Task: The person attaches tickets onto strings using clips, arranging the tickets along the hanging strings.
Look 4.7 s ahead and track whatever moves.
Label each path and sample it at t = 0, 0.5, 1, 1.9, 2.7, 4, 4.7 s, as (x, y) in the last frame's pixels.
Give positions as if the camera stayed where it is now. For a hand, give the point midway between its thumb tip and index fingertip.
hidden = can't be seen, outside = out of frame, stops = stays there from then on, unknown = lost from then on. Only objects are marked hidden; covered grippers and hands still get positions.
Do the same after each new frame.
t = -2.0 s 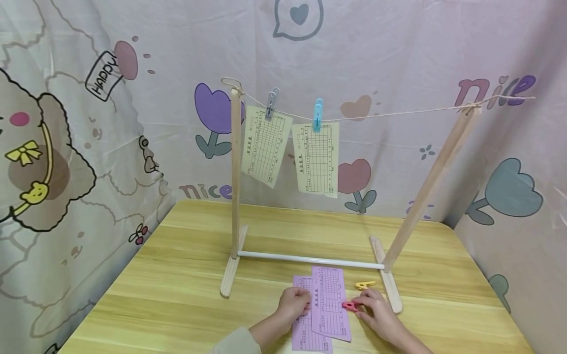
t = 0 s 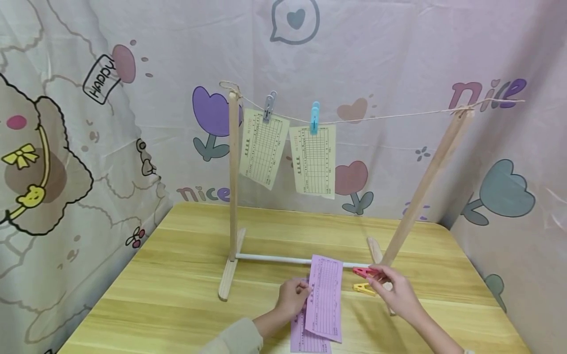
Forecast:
purple paper ticket: (324, 298) (325, 282) (330, 274) (340, 251) (346, 223) (363, 188) (366, 182)
red clothespin: (364, 272) (375, 259) (379, 240) (386, 216) (391, 185) (395, 122) (384, 104)
left hand: (305, 295) (306, 279) (310, 271) (320, 249) (323, 221) (338, 186) (342, 180)
right hand: (364, 277) (373, 259) (378, 242) (386, 216) (393, 185) (397, 112) (386, 93)

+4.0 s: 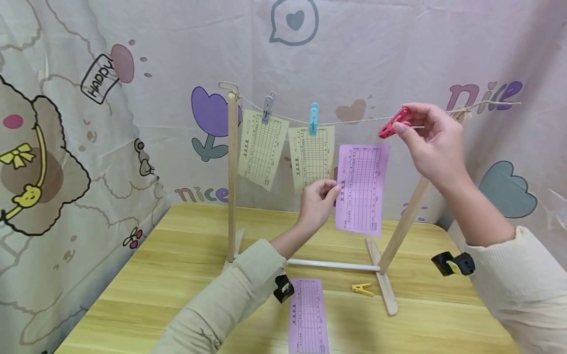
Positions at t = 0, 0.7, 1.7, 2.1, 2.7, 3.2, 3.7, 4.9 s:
purple paper ticket: (361, 189) (364, 183) (365, 181) (364, 182) (360, 181) (360, 179) (359, 172) (364, 165)
red clothespin: (393, 124) (383, 106) (375, 118) (374, 122) (371, 125) (369, 129) (369, 126) (367, 123)
left hand: (337, 187) (340, 181) (339, 179) (338, 180) (335, 178) (335, 177) (330, 180) (295, 215)
right hand: (396, 114) (385, 95) (373, 107) (371, 112) (367, 113) (363, 120) (361, 118) (388, 140)

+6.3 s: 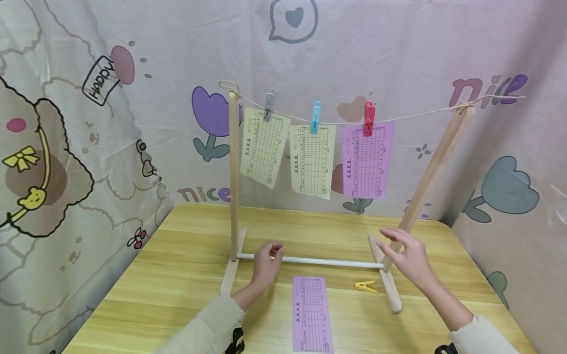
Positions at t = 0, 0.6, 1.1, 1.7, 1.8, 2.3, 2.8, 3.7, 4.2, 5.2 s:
purple paper ticket: (312, 314) (312, 314) (312, 314) (312, 314) (312, 314) (308, 313) (300, 314) (297, 313) (296, 312) (303, 311)
left hand: (277, 251) (277, 271) (278, 281) (287, 293) (289, 294) (287, 293) (287, 292) (279, 292) (280, 292) (287, 292)
right hand: (377, 239) (371, 267) (367, 278) (366, 290) (365, 291) (365, 292) (366, 294) (364, 294) (365, 295) (371, 284)

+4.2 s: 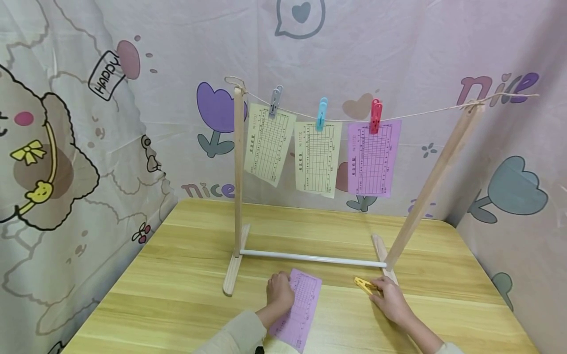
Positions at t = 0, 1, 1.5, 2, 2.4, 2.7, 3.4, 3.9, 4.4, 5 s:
purple paper ticket: (299, 309) (305, 308) (311, 298) (316, 282) (321, 267) (330, 257) (352, 240) (368, 225) (384, 207) (406, 191)
yellow clothespin: (366, 285) (373, 276) (383, 263) (393, 247) (404, 234) (413, 223) (432, 194) (446, 172) (457, 138) (469, 94)
left hand: (283, 289) (289, 288) (295, 281) (300, 267) (305, 254) (314, 245) (334, 227) (350, 212) (365, 192) (385, 175)
right hand: (367, 294) (374, 283) (384, 266) (396, 250) (406, 236) (415, 223) (436, 192) (449, 170) (466, 131) (479, 84)

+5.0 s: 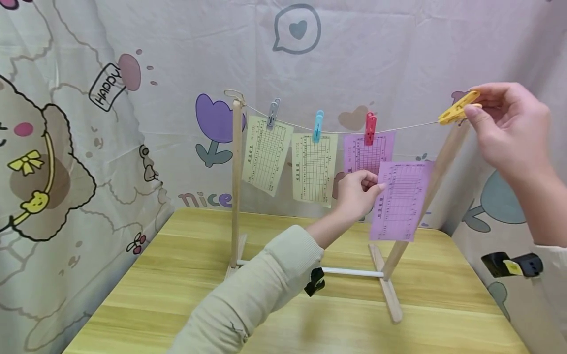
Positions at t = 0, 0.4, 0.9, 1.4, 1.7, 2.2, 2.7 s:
purple paper ticket: (401, 201) (407, 197) (408, 194) (411, 187) (411, 181) stops
yellow clothespin: (458, 108) (448, 105) (444, 109) (439, 115) (439, 119) (435, 127) (435, 131)
left hand: (381, 185) (387, 182) (390, 178) (392, 170) (392, 163) stops
right hand: (467, 99) (457, 94) (452, 97) (445, 102) (444, 104) (439, 114) (437, 117)

